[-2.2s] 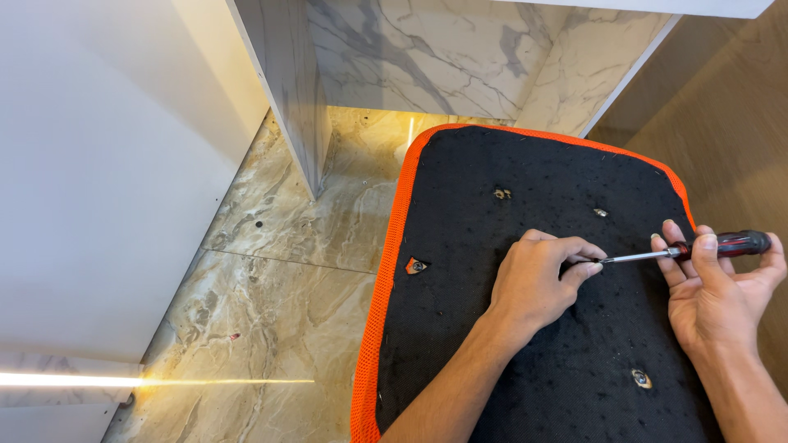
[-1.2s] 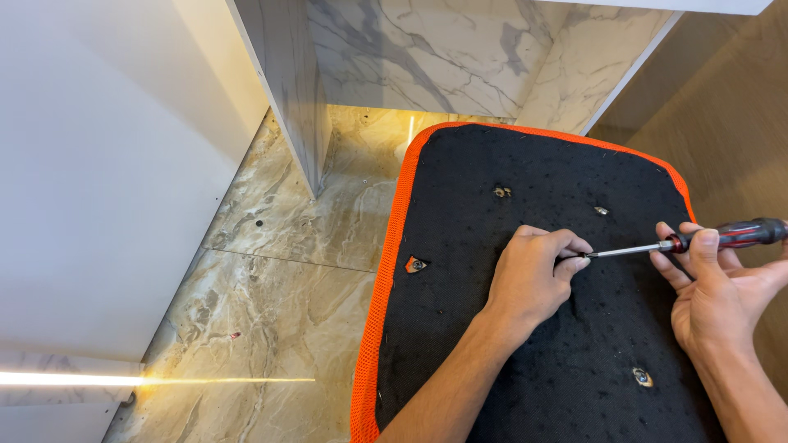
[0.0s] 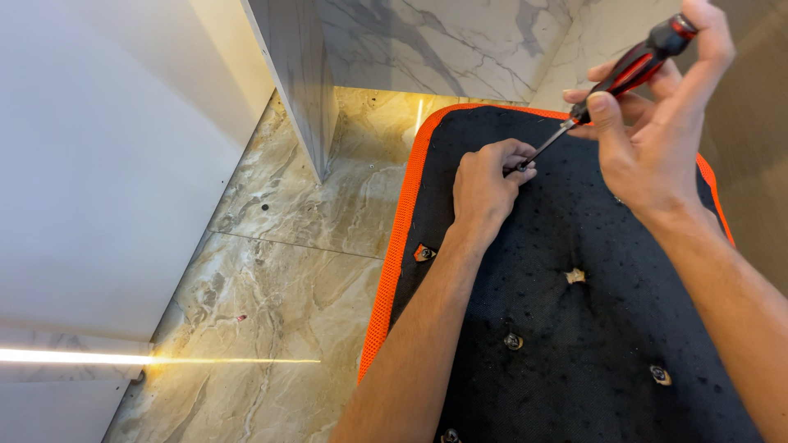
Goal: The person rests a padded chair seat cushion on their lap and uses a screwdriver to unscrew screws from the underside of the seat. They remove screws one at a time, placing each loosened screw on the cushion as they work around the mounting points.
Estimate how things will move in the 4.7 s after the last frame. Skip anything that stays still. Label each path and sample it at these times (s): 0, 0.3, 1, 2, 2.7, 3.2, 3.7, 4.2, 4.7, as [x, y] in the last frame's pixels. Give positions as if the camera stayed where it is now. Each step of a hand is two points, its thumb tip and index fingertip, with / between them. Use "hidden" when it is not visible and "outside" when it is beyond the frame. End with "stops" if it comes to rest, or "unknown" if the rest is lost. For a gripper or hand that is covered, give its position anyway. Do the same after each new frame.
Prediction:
red and black screwdriver: [597, 98] [579, 102] [571, 100] [546, 92] [544, 97] [538, 100] [546, 99] [549, 100] [562, 106]
left hand: [532, 170]/[532, 150] [530, 181]/[525, 157] [520, 181]/[519, 158] [518, 201]/[506, 170] [516, 201]/[503, 169] unknown
right hand: [600, 107]/[685, 39] [565, 103]/[633, 37] [567, 102]/[625, 23] [529, 83]/outside [534, 95]/[562, 10] [516, 97]/[548, 22] [534, 92]/[566, 11] [539, 97]/[578, 14] [550, 101]/[603, 30]

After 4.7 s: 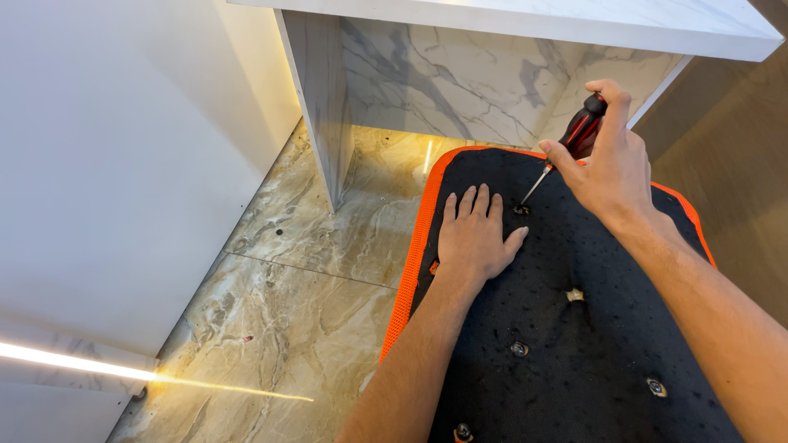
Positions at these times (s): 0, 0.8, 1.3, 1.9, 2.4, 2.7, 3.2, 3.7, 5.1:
red and black screwdriver: [563, 150] [559, 150] [554, 144] [542, 142] [545, 141] [553, 144] [542, 144] [533, 140] [549, 142]
left hand: [523, 231]/[494, 193] [523, 230]/[494, 192] [523, 230]/[495, 194] [524, 231]/[498, 194] [525, 232]/[499, 195] [526, 231]/[499, 194] [525, 231]/[501, 195] [524, 230]/[507, 199] [527, 231]/[514, 201]
right hand: [552, 146]/[596, 90] [545, 148]/[587, 91] [538, 140]/[571, 76] [526, 141]/[556, 82] [533, 136]/[565, 73] [538, 143]/[575, 82] [525, 143]/[556, 77] [513, 139]/[534, 70] [538, 130]/[563, 75]

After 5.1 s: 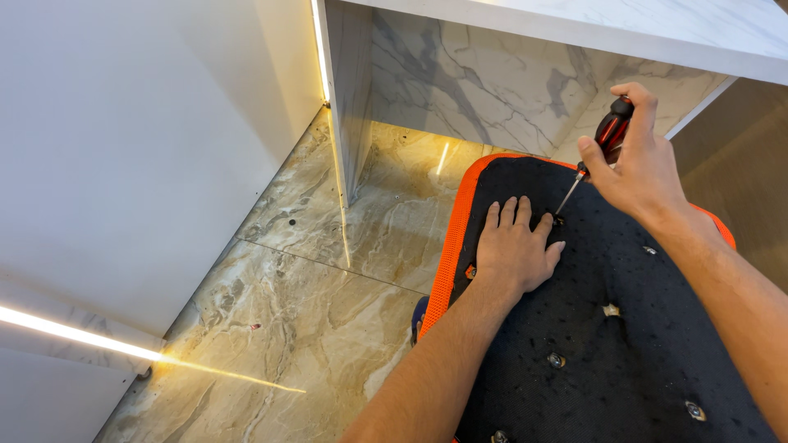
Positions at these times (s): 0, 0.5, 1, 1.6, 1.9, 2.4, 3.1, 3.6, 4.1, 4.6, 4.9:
left hand: [560, 244]/[546, 212] [559, 244]/[545, 211] [558, 245]/[537, 208] [555, 241]/[522, 202] [554, 243]/[521, 202] [554, 241]/[521, 202] [553, 241]/[521, 202] [555, 240]/[525, 203] [554, 239]/[545, 212] stops
right hand: [585, 143]/[617, 88] [583, 153]/[622, 89] [577, 161]/[621, 96] [588, 140]/[617, 83] [594, 142]/[633, 93] [598, 144]/[638, 88] [591, 144]/[631, 90] [576, 153]/[611, 98] [598, 147]/[638, 88] [584, 155]/[625, 99] [593, 151]/[624, 95]

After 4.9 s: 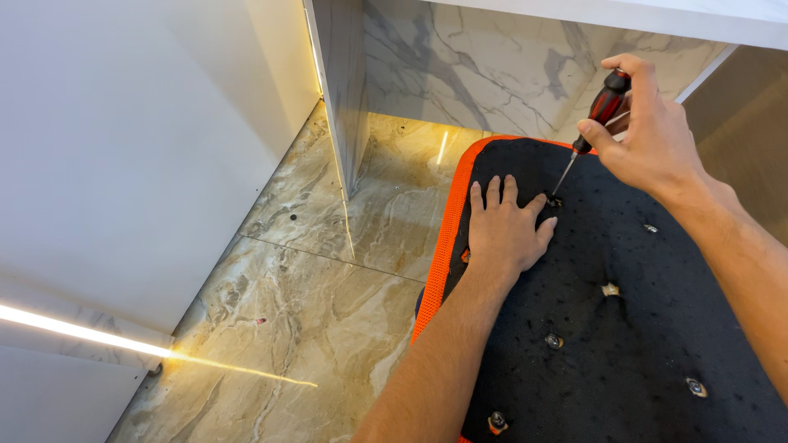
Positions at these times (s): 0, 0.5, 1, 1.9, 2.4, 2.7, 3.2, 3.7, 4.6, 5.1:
left hand: [553, 222]/[541, 195] [552, 221]/[543, 196] [550, 221]/[543, 195] [547, 221]/[540, 196] [546, 221]/[539, 195] [547, 222]/[539, 196] [548, 221]/[541, 195] [546, 221]/[539, 195] [547, 222]/[522, 188] [547, 222]/[523, 188]
right hand: [587, 127]/[616, 68] [590, 122]/[626, 64] [578, 121]/[618, 59] [574, 116]/[614, 65] [586, 125]/[623, 63] [597, 121]/[631, 66] [585, 129]/[629, 69] [589, 121]/[628, 64] [567, 134]/[604, 65] [568, 123]/[603, 62]

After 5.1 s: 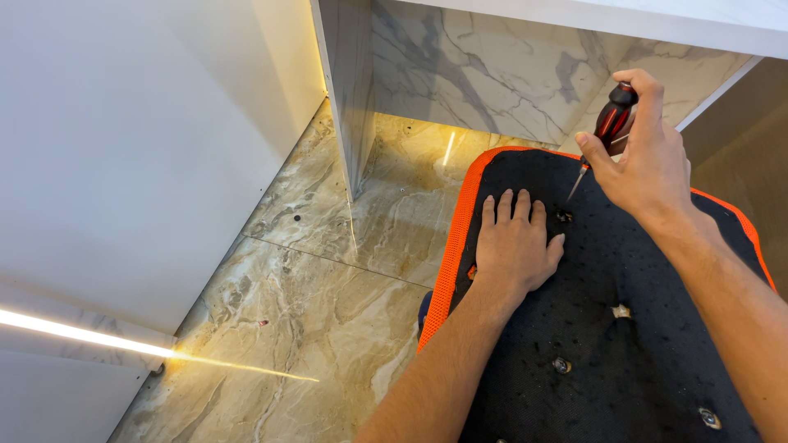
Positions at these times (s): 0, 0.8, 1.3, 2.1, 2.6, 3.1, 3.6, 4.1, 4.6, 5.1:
red and black screwdriver: [598, 143] [608, 149] [598, 144] [610, 148] [607, 148] [603, 148] [603, 149] [623, 149] [633, 154] [630, 156]
left hand: [559, 239]/[534, 201] [558, 237]/[552, 209] [558, 237]/[551, 210] [558, 238]/[544, 205] stops
right hand: [585, 139]/[626, 78] [598, 145]/[644, 86] [580, 137]/[623, 74] [601, 148]/[646, 84] [602, 146]/[646, 89] [597, 145]/[631, 84] [600, 145]/[626, 85] [643, 106]/[656, 87] [637, 124]/[641, 123] [667, 108]/[652, 115]

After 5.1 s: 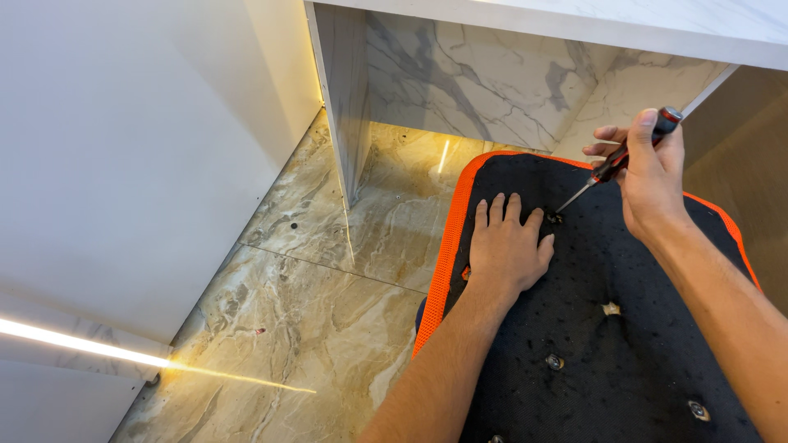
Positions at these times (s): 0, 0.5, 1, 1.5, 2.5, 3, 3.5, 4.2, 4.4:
red and black screwdriver: [617, 160] [617, 158] [605, 153] [599, 155] [595, 160] [595, 167] [595, 168] [593, 166] [598, 171]
right hand: [650, 113]/[637, 120] [668, 116]/[635, 121] [672, 105]/[614, 110] [670, 93]/[603, 108] [636, 96]/[606, 136] [665, 95]/[615, 134] [635, 91]/[622, 150] [625, 108]/[606, 107] [623, 108]/[622, 151]

